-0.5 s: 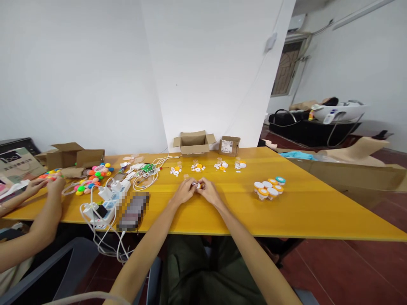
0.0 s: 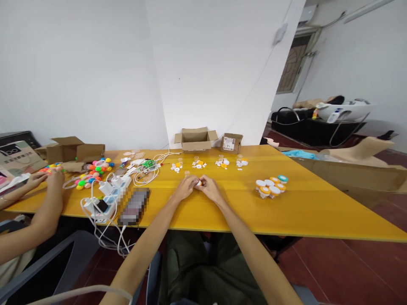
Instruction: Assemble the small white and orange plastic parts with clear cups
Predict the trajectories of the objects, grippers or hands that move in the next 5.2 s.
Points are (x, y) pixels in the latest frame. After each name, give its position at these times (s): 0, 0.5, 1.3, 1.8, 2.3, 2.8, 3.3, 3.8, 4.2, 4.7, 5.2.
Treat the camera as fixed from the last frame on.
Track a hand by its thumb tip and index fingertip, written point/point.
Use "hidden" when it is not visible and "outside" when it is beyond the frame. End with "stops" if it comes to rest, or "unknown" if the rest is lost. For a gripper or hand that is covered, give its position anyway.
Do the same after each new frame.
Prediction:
white round plastic part: (198, 183) (200, 180) (195, 176) (198, 179) (199, 179) (199, 180) (199, 180) stops
left hand: (197, 181)/(199, 185) (196, 179)/(199, 182) (196, 177)/(197, 174) (200, 181)/(200, 177) stops
right hand: (193, 186)/(197, 184) (196, 184)/(198, 179) (199, 178)/(196, 176) (199, 177)/(198, 182) (202, 177)/(199, 184) (201, 175)/(200, 184) (201, 175)/(200, 184) (201, 175)/(200, 184) (201, 175)/(200, 185) (200, 175)/(198, 180) (201, 174)/(200, 184)

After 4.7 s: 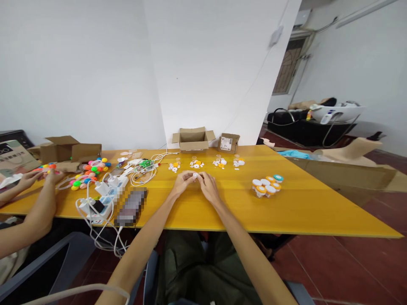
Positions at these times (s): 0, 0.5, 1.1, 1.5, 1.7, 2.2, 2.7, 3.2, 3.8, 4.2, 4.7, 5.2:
left hand: (197, 178)/(197, 175) (199, 180)/(198, 177) (200, 180)/(198, 178) (186, 170)/(187, 171) (178, 171)/(181, 171) (181, 180)/(184, 179) (188, 173)/(190, 176) (197, 178)/(195, 176) (199, 181)/(199, 178) (195, 180)/(197, 178) (188, 179)/(190, 176) (187, 180)/(191, 171)
right hand: (198, 175)/(195, 180) (199, 174)/(198, 183) (200, 173)/(199, 184) (202, 171)/(201, 181) (201, 172)/(200, 179) (198, 175)/(196, 178) (194, 179)/(191, 180) (195, 177)/(192, 178) (197, 175)/(197, 183) (198, 174)/(198, 183) (192, 183)/(192, 186) (193, 186)/(188, 188)

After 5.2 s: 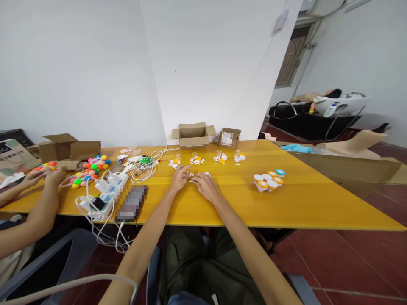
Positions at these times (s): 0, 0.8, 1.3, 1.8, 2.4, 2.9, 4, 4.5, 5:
white round plastic part: hidden (205, 175) (199, 177) stops
left hand: (188, 176)/(192, 167) (191, 178)/(192, 175) (190, 174)/(193, 171) (195, 180)/(196, 175) (196, 179)/(196, 176) (196, 179)/(197, 175) (196, 182)/(197, 178) stops
right hand: (194, 182)/(189, 184) (204, 178)/(201, 172) (197, 179)/(194, 175) (191, 178)/(192, 174) (192, 177)/(192, 174) (193, 176)/(192, 173) (194, 179)/(193, 176) stops

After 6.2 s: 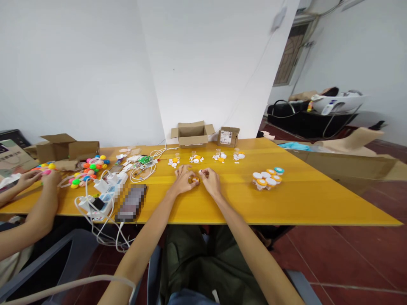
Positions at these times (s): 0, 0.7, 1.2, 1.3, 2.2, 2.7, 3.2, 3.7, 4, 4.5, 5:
white round plastic part: (202, 173) (198, 173) (194, 174) stops
left hand: (197, 182)/(196, 180) (186, 175)/(190, 167) (184, 176)/(192, 168) (184, 176)/(192, 168) (186, 175)/(188, 175) (186, 176)/(192, 175) (184, 176)/(192, 174) (195, 184)/(195, 180) stops
right hand: (198, 173)/(199, 175) (198, 176)/(193, 176) (195, 178)/(190, 177) (194, 178)/(190, 179) (193, 175)/(191, 178) (193, 173)/(190, 174) (196, 178)/(194, 180) (198, 179)/(195, 182) (197, 181)/(195, 182) stops

